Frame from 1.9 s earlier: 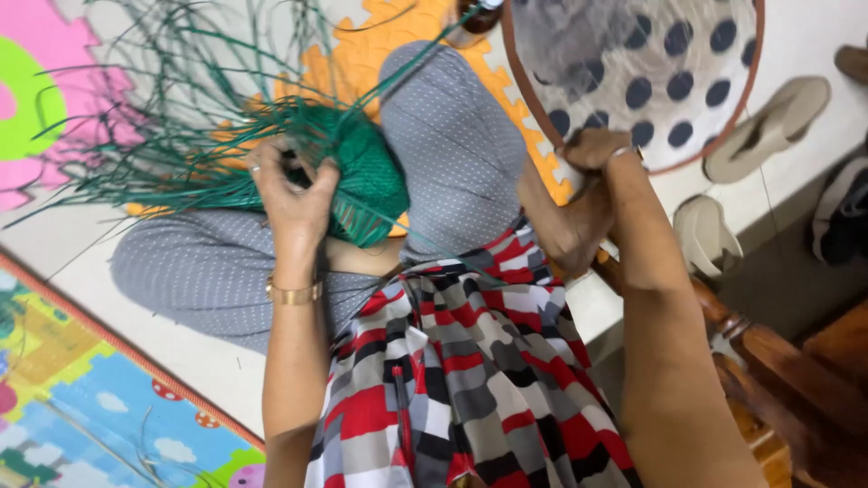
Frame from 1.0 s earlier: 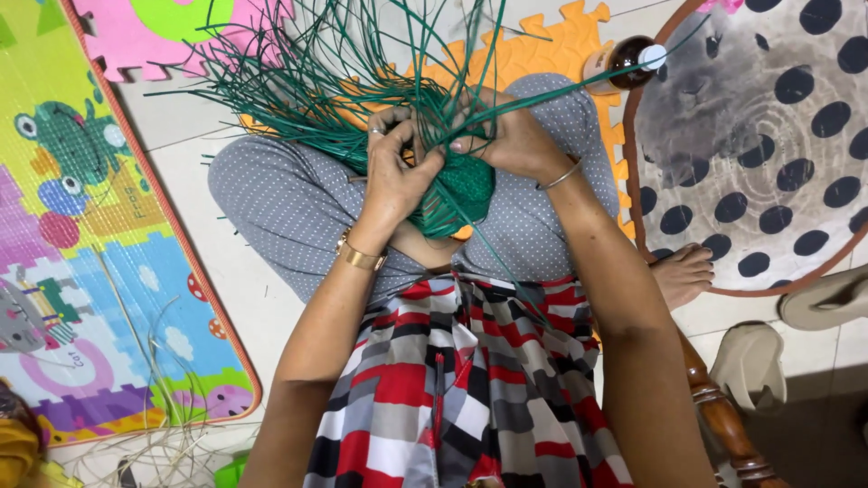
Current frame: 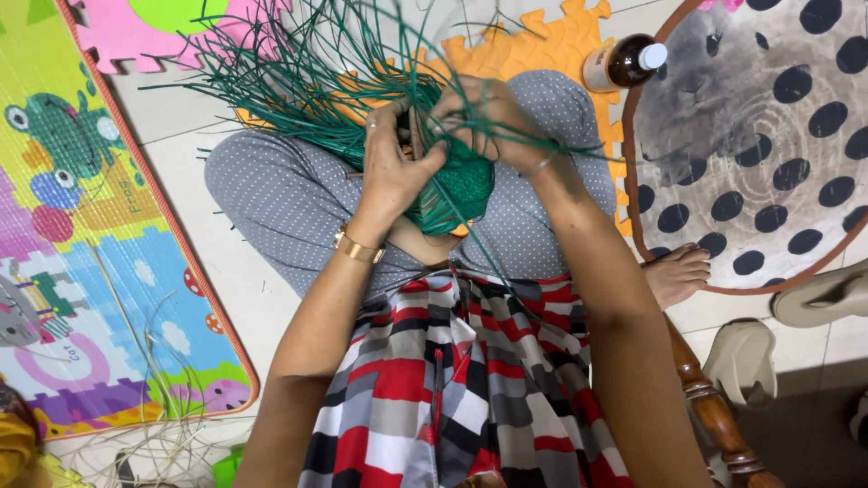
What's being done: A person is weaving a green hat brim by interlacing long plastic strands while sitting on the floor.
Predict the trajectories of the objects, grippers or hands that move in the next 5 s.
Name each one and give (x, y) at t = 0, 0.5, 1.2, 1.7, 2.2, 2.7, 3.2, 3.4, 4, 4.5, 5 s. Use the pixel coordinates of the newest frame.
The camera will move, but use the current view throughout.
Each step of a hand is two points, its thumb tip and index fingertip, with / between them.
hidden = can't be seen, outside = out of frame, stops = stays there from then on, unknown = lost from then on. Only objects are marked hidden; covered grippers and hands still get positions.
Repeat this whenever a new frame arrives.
green woven hat with loose strands: (445, 165) (441, 163) (440, 162) (439, 162) (440, 165) (444, 166) (456, 165) (451, 161) (434, 145) (460, 139) (419, 119)
left hand: (443, 148)/(407, 99) (443, 142)/(427, 144) (440, 138)/(425, 136) (443, 135)/(413, 103) (447, 140)/(433, 129) (446, 133)/(430, 132) (475, 121)/(455, 106) (482, 113)/(462, 97) (453, 102)/(433, 85) (477, 98)/(452, 62) (417, 59)/(400, 59)
right hand: (436, 130)/(436, 127) (447, 138)/(461, 138) (447, 127)/(459, 120) (461, 130)/(460, 117) (450, 130)/(453, 117) (473, 147)/(480, 122) (449, 181)/(481, 126) (457, 141)/(475, 121) (708, 133)/(695, 137) (584, 50)/(587, 27) (446, 121)/(436, 109)

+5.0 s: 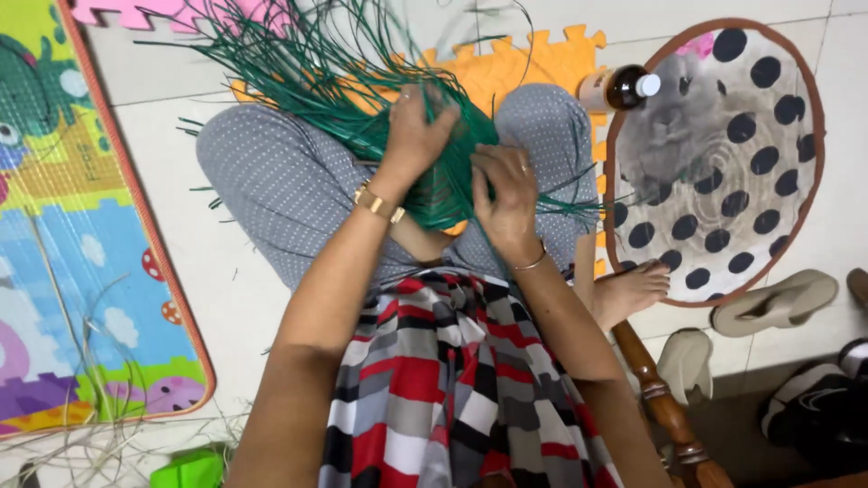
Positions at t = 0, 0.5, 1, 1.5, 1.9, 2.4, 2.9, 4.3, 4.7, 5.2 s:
green woven hat with loose strands: (445, 163) (468, 185) (478, 188) (477, 191) (479, 191) (485, 192) (494, 196) (475, 189) stops
left hand: (453, 109)/(436, 104) (366, 58)/(341, 48) (483, 197)/(462, 194) (474, 191)/(460, 196) (476, 194)/(456, 201) (473, 195)/(455, 205) (460, 190)/(463, 194) (464, 185)/(460, 168) (463, 189)/(463, 174) (456, 187)/(454, 194)
right hand: (476, 173)/(472, 161) (511, 177)/(502, 161) (515, 176)/(509, 171) (517, 184)/(505, 161) (515, 183)/(514, 178) (526, 168)/(530, 185) (388, 271)/(375, 270) (491, 182)/(487, 176) (481, 179)/(481, 172) (476, 170)/(475, 164)

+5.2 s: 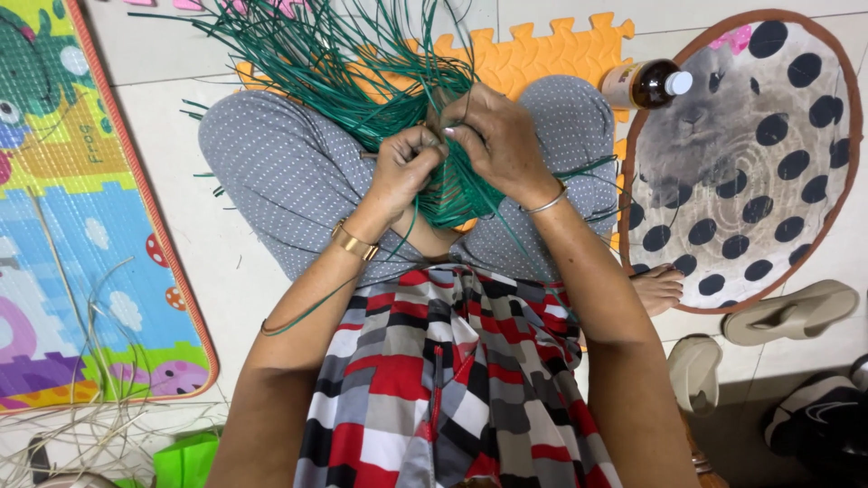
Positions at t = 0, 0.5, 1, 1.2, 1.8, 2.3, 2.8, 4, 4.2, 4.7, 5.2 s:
green woven hat with loose strands: (453, 155) (452, 156) (448, 160) (452, 161) (473, 170) (480, 165) (485, 159) (485, 165) stops
left hand: (439, 152)/(436, 159) (441, 137)/(435, 153) (446, 149)/(436, 162) (441, 154)/(439, 169) (322, 177)/(313, 181) (261, 116)/(262, 116) (250, 168)/(251, 164) (469, 168)/(459, 168) (467, 166)/(454, 171) (463, 157)/(450, 165) (459, 156)/(446, 165)
right hand: (451, 131)/(449, 124) (457, 135)/(452, 133) (473, 165)/(461, 165) (450, 185)/(443, 147) (442, 203)/(446, 166) (451, 193)/(450, 168) (451, 193)/(449, 177) (428, 256)/(427, 249) (505, 212)/(502, 199) (525, 193)/(532, 180) (742, 24)/(697, 71)

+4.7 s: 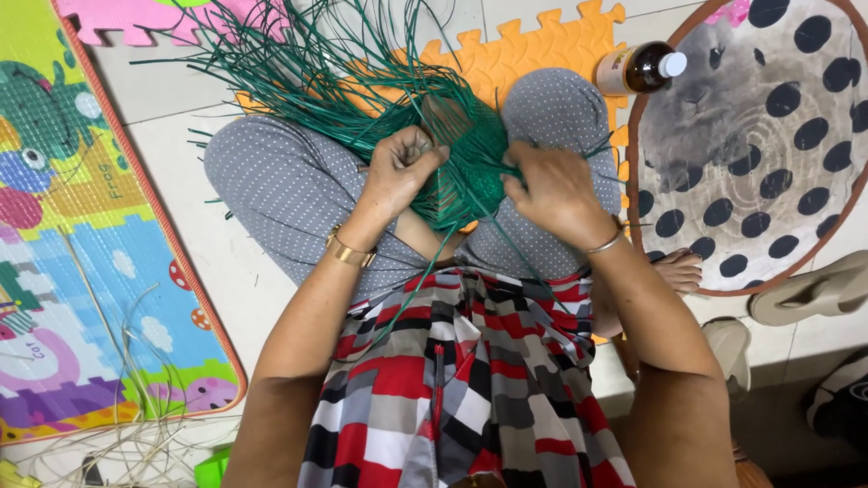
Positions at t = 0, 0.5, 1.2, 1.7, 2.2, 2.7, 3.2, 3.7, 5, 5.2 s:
left hand: (444, 153)/(433, 162) (440, 153)/(428, 162) (440, 155)/(420, 159) (439, 154)/(436, 145) (448, 147)/(439, 143) (449, 153)/(445, 142) (452, 147)/(439, 134) (450, 148)/(442, 141) (456, 143)/(443, 143) (450, 135)/(441, 135)
right hand: (509, 182)/(516, 169) outside/(649, 42) (441, 136)/(449, 121) (452, 141)/(455, 129) (471, 160)/(466, 155) (464, 142)/(466, 125) (479, 157)/(476, 154) (468, 141)/(468, 121) (472, 141)/(471, 130) (477, 151)/(473, 141)

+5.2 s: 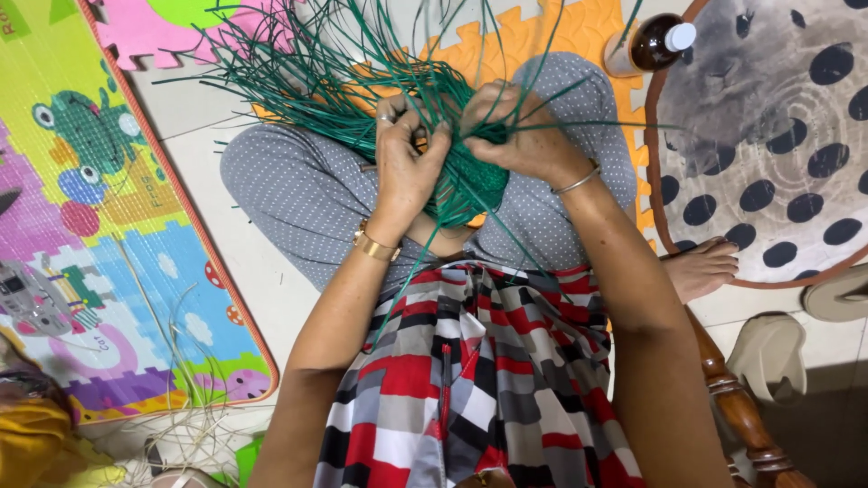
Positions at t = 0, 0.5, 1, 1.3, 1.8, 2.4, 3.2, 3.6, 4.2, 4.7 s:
green woven hat with loose strands: (458, 157) (458, 159) (457, 157) (459, 157) (456, 160) (453, 161) (430, 169) (428, 161) (445, 168) (466, 159)
left hand: (444, 128)/(435, 128) (454, 136)/(441, 113) (447, 127)/(443, 112) (459, 131)/(430, 107) (453, 123)/(447, 115) (452, 130)/(438, 132) (456, 134)/(433, 105) (455, 117)/(427, 109) (461, 111)/(450, 105) (496, 102)/(486, 73)
right hand: (472, 142)/(467, 132) (465, 129)/(463, 112) (472, 136)/(479, 128) (475, 121)/(463, 117) (473, 140)/(481, 124) (467, 117)/(464, 104) (457, 120)/(455, 113) (460, 103)/(465, 94) (485, 144)/(479, 134) (477, 109)/(494, 110)

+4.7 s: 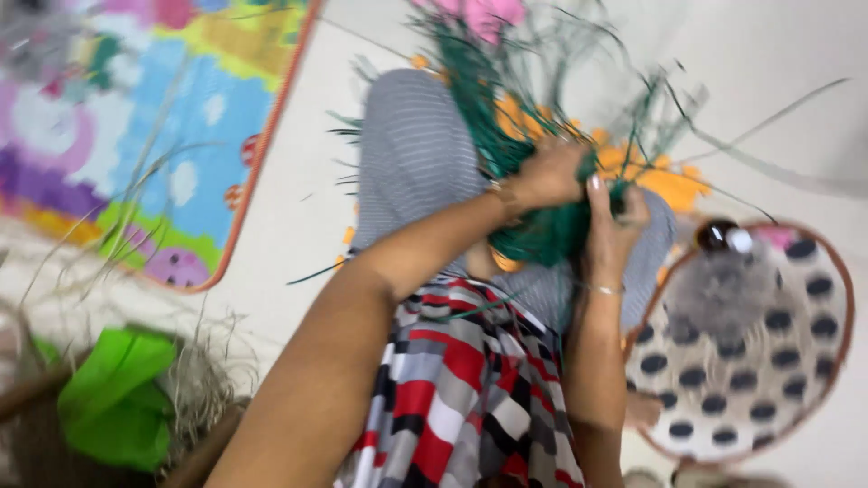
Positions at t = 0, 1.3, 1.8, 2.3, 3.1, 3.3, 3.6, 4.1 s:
green woven hat with loose strands: (542, 210) (566, 192) (565, 193) (561, 193) (564, 195) (565, 194) (569, 194) (573, 198)
left hand: (586, 184)/(587, 160) (584, 140)/(563, 137) (560, 173)/(534, 188) (562, 174)/(533, 190) (568, 175)/(538, 190) (568, 175)/(538, 190) (579, 174)/(566, 150) (591, 177)/(578, 164)
right hand: (597, 180)/(605, 189) (601, 195)/(607, 189) (597, 184)/(597, 178) (598, 181)/(598, 177) (603, 188)/(596, 178) (603, 193)/(595, 183) (598, 191)/(606, 186) (625, 150)/(620, 160)

